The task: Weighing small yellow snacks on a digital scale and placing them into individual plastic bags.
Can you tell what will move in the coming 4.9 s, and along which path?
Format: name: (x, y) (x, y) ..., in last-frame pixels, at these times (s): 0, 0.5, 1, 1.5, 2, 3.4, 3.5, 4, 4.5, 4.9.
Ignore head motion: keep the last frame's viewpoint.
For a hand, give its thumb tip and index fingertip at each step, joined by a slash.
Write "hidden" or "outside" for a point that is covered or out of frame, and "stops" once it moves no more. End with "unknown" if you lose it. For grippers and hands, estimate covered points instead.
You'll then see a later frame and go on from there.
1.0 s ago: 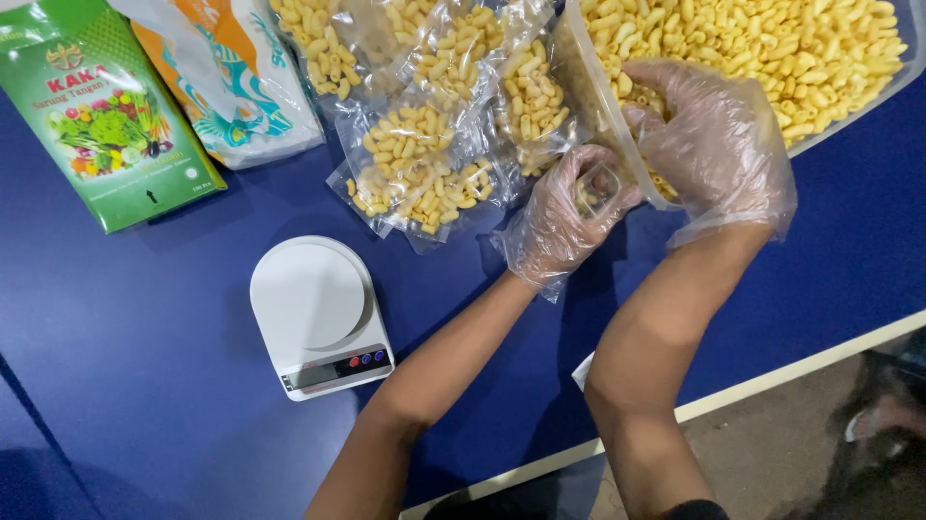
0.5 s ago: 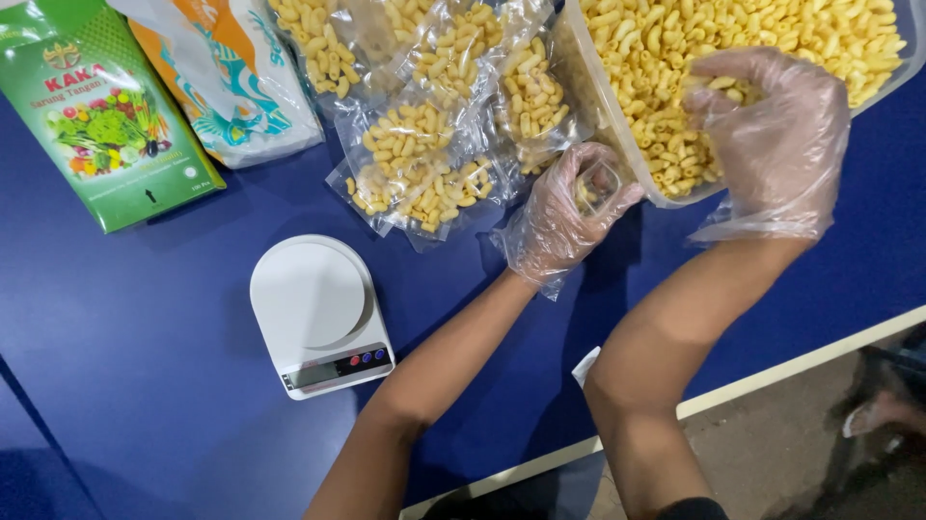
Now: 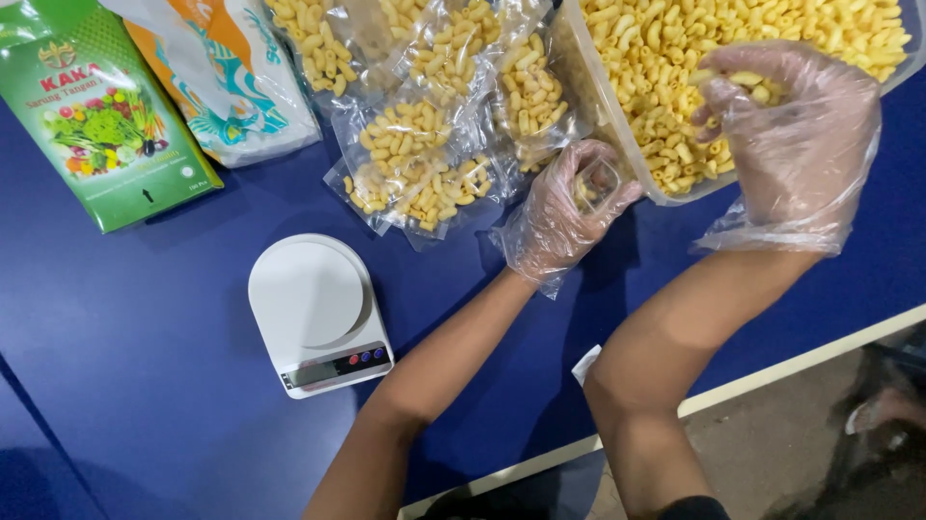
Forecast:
handful of yellow snacks: (747, 87) (698, 134) (678, 145) (668, 146) (665, 155) (655, 155) (656, 154) (661, 149) (651, 143) (659, 143)
right hand: (709, 78)/(709, 65) (660, 139)/(665, 123) (637, 162)/(638, 142) (620, 153)/(622, 147) (638, 133)/(631, 151) (633, 150)/(614, 154) (637, 148)/(617, 154) (619, 148)/(606, 157) (613, 142)/(612, 157) (623, 148)/(617, 150)

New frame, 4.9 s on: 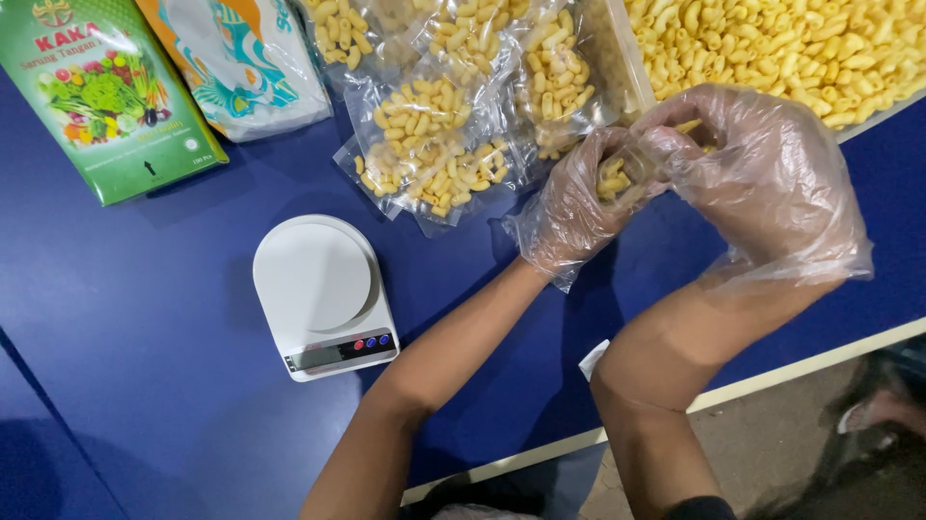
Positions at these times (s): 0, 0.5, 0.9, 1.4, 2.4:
small clear plastic bag: (616, 175) (616, 175) (618, 174) (618, 174) (582, 167)
handful of yellow snacks: (692, 133) (710, 138) (731, 146) (726, 157) (581, 167)
left hand: (660, 182)/(631, 141) (663, 180)/(639, 144) (659, 179)/(641, 141) (666, 185)/(641, 144) (632, 161)/(615, 140)
right hand: (652, 137)/(644, 139) (663, 123)/(653, 118) (684, 128)/(675, 112) (684, 145)/(669, 115) (903, 227)/(835, 163)

